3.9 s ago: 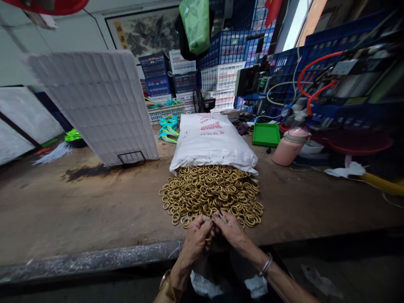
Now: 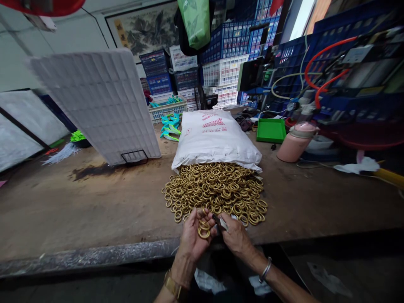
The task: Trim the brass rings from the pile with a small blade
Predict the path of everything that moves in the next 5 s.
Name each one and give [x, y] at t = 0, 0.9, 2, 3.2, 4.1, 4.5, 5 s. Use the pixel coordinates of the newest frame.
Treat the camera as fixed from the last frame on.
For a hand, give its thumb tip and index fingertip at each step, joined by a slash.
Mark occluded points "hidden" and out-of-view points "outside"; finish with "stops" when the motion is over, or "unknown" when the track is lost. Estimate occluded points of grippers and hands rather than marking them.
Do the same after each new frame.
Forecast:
small blade with white-wrapped handle: [222, 222] [228, 218] [214, 219] [237, 220] [237, 233] [230, 241] [235, 224]
brass ring: hidden hidden hidden [221, 222] [224, 235] [220, 240] [235, 254]
left hand: [197, 207]/[207, 211] [202, 212]/[212, 218] [220, 241]/[225, 238] [218, 223]/[217, 218] [228, 238]/[229, 245] [226, 238]/[224, 243] [233, 256]/[235, 265]
right hand: [224, 226]/[219, 227] [221, 214]/[222, 222] [218, 223]/[213, 219] [226, 219]/[228, 226] [225, 231]/[228, 240] [235, 247]/[229, 247] [243, 230]/[234, 226]

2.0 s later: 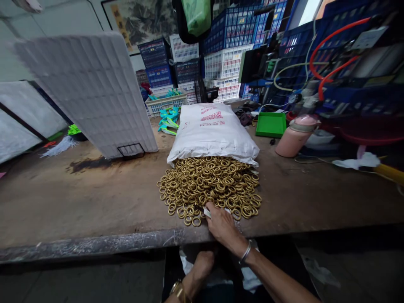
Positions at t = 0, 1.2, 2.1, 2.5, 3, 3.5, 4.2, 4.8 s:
small blade with white-wrapped handle: [207, 212] [229, 213] [228, 226] [221, 233] [228, 218] [221, 208] [231, 208] [230, 218]
brass ring: hidden [212, 215] [215, 227] [211, 232] [224, 246] [209, 243] [207, 245] hidden
brass ring: hidden hidden hidden hidden hidden hidden [224, 210] [218, 216]
left hand: [212, 234]/[217, 230] [210, 216]/[209, 211] [218, 230]/[219, 237] [216, 230]/[215, 235] [221, 248]/[224, 256] [207, 235]/[213, 236] [212, 223]/[212, 227] [217, 211]/[217, 213]
right hand: [211, 216]/[207, 212] [218, 212]/[220, 219] [217, 224]/[219, 232] [226, 240]/[220, 239] [235, 223]/[227, 219] [224, 210]/[220, 202] [226, 207]/[226, 213] [221, 214]/[223, 221]

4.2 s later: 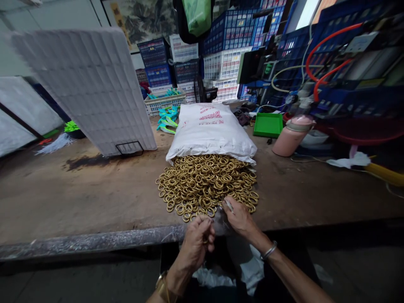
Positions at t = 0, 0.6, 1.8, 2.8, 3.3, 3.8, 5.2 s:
small blade with white-wrapped handle: [229, 205] [228, 214] [230, 212] [227, 212] [221, 219] [225, 205] [209, 198]
brass ring: [206, 240] hidden hidden hidden hidden hidden [194, 246]
brass ring: [222, 207] [216, 212] [216, 218] [217, 218] [211, 218] [217, 219] [196, 237]
left hand: [210, 219]/[210, 223] [216, 207]/[215, 209] [217, 219]/[217, 221] [217, 218]/[219, 226] [216, 216]/[216, 225] [217, 222]/[219, 231] [199, 224]/[202, 226]
right hand: [224, 204]/[224, 209] [220, 210]/[221, 217] [218, 210]/[221, 217] [218, 210]/[220, 222] [227, 225]/[218, 223] [228, 209]/[223, 210] [211, 201]/[210, 198]

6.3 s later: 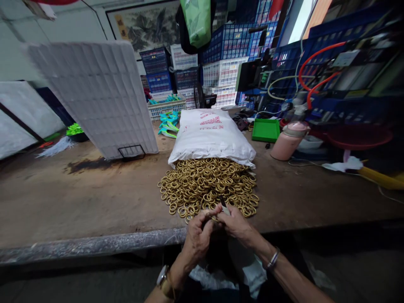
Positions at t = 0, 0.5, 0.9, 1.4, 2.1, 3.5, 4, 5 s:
small blade with white-wrapped handle: [225, 210] [226, 211] [223, 216] [221, 214] [223, 211] [208, 223] [206, 224] [208, 229]
brass ring: [215, 219] [214, 218] [211, 217] [211, 216] [211, 216] [199, 223] [195, 226] [193, 229]
left hand: [214, 221]/[220, 213] [214, 218]/[214, 217] [212, 217]/[209, 225] [213, 219]/[216, 225] [207, 214]/[209, 225] [199, 222]/[201, 232] [196, 227]/[198, 233] [199, 231]/[199, 237]
right hand: [217, 214]/[217, 214] [216, 215]/[216, 217] [213, 213]/[213, 217] [212, 211]/[216, 221] [213, 208]/[216, 218] [218, 226]/[209, 221] [215, 227]/[208, 222] [214, 225]/[208, 224]

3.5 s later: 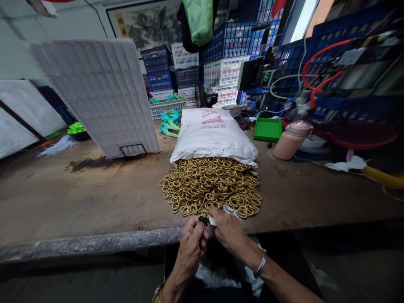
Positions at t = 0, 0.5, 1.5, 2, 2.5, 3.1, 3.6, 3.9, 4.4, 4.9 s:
small blade with white-wrapped handle: [210, 221] [209, 223] [211, 228] [214, 229] [216, 225] [219, 213] [218, 211] [216, 214] [217, 215] [214, 225]
brass ring: [202, 221] [199, 224] [197, 227] [200, 230] [205, 222] [207, 218] [208, 221] [206, 220] [208, 221] [203, 220]
left hand: [202, 220]/[204, 230] [200, 225]/[201, 232] [203, 229]/[203, 236] [205, 234]/[208, 238] [200, 221]/[205, 227] [203, 213]/[206, 220] [206, 224]/[211, 221] [208, 221]/[208, 224] [207, 220]/[211, 231] [205, 218]/[207, 224]
right hand: [221, 224]/[212, 220] [218, 226]/[211, 221] [217, 224]/[211, 222] [215, 224]/[211, 222] [210, 228]/[210, 234] [208, 210]/[213, 221] [208, 211]/[215, 224] [206, 213]/[210, 221] [207, 213]/[213, 225] [220, 230]/[212, 228]

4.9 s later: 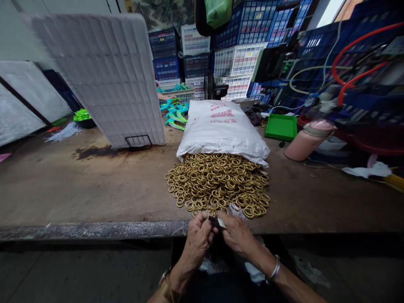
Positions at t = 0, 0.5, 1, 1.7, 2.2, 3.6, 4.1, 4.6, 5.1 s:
small blade with white-wrapped handle: [220, 222] [234, 209] [231, 208] [237, 214] [237, 224] [233, 227] [210, 214] [226, 207] [230, 214]
brass ring: hidden hidden [203, 241] hidden hidden hidden [204, 261] hidden hidden
brass ring: [210, 218] [214, 225] [204, 235] hidden hidden hidden hidden hidden hidden
brass ring: hidden hidden hidden [222, 218] [224, 224] [245, 247] [205, 252] hidden hidden
left hand: [213, 216]/[214, 222] [212, 225]/[215, 233] [204, 218]/[210, 227] [216, 214]/[215, 214] [223, 226]/[220, 236] [244, 247]/[241, 260] [208, 236]/[211, 232] [212, 219]/[210, 220] [219, 212]/[217, 216]
right hand: [226, 227]/[218, 225] [239, 214]/[232, 211] [234, 208]/[231, 205] [224, 213]/[227, 220] [225, 220]/[225, 227] [243, 234]/[234, 230] [217, 217]/[210, 211] [220, 206]/[222, 213] [221, 212]/[224, 219]

